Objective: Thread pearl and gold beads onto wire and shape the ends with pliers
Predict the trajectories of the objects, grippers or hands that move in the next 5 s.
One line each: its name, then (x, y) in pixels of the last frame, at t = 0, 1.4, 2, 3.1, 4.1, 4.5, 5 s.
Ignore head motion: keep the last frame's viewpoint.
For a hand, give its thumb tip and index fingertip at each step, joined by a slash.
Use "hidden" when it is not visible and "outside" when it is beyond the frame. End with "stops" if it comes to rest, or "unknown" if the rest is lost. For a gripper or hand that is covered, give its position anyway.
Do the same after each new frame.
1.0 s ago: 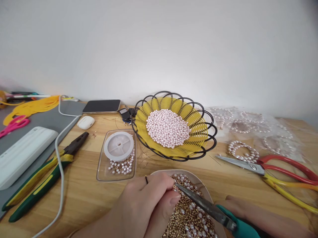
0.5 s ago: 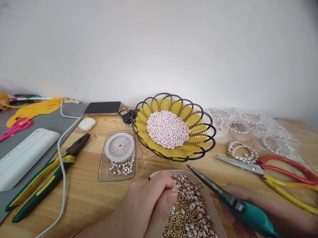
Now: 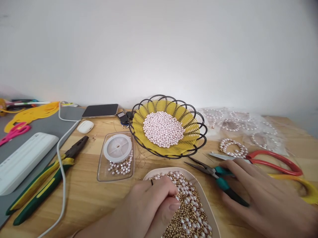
pearl and gold bead strand on wire: hidden (175, 198) (179, 195) (186, 210) (191, 226) stops
left hand: (176, 199)/(172, 210) (181, 208)/(178, 205) (173, 197)/(176, 201) (179, 206)/(180, 210) (191, 229)/(193, 236) (186, 226)/outside (192, 225)/(193, 236)
right hand: (225, 186)/(218, 169) (188, 191)/(187, 202) (189, 199)/(187, 195) (191, 208)/(192, 215) (191, 226)/(200, 237) (193, 227)/outside (196, 234)/outside

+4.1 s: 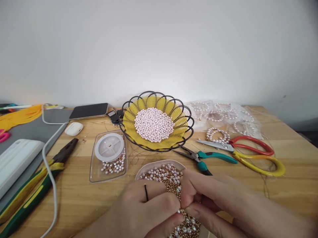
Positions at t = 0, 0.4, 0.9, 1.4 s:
right hand: (181, 211)/(189, 220) (183, 212)/(194, 222) (186, 218)/(191, 223) (188, 218)/(193, 221)

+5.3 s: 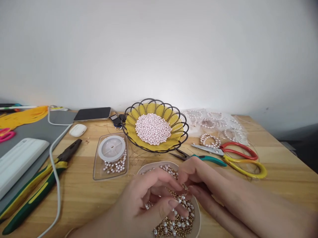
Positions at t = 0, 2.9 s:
pearl and gold bead strand on wire: (179, 198) (162, 174)
left hand: (178, 203)/(184, 194) (168, 177)/(172, 161)

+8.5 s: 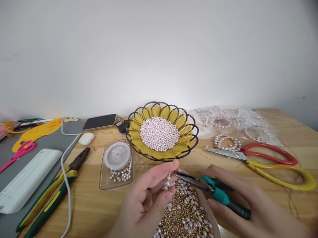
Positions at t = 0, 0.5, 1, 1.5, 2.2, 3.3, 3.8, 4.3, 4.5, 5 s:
teal-handled needle-nose pliers: (214, 189) (214, 191) (216, 196) (219, 191) (222, 184) (210, 170) (219, 173) stops
pearl and gold bead strand on wire: (167, 184) (168, 186) (170, 188) (173, 190) (168, 184) (152, 199) (153, 197) (154, 197) (154, 197) outside
thin loose wire scrap: hidden hidden hidden hidden hidden hidden hidden outside (265, 228) hidden
left hand: (171, 190)/(172, 167) (173, 193)/(174, 168) (176, 194)/(179, 172) (176, 198)/(179, 174) (171, 189)/(172, 167) (157, 172)/(158, 165) (157, 171)/(160, 167) (158, 171)/(164, 164) (155, 172)/(162, 164) (202, 223)/(217, 214)
right hand: (208, 198)/(201, 175) (211, 199)/(204, 187) (210, 202)/(202, 185) unknown

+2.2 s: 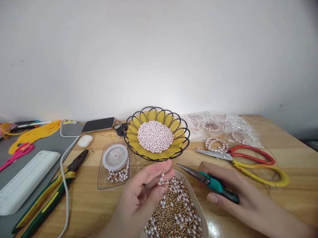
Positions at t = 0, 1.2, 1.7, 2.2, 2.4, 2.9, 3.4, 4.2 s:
teal-handled needle-nose pliers: (209, 181) (200, 169) (207, 172) stops
pearl and gold bead strand on wire: (162, 180) (147, 194) (148, 193) (149, 193) (149, 193) outside (155, 190) (144, 192)
thin loose wire scrap: hidden hidden hidden (257, 237) (245, 220) hidden hidden outside
left hand: (164, 185)/(166, 166) (152, 169)/(153, 164) (152, 169)/(155, 165) (153, 170)/(158, 163) (151, 170)/(157, 163) (186, 206)/(197, 198) (146, 156)/(150, 155) (145, 172)/(151, 169)
right hand: (203, 189)/(205, 190) (198, 172)/(193, 160) outside outside outside/(247, 218) outside/(156, 203) (168, 198)/(166, 204) (143, 185)/(147, 185)

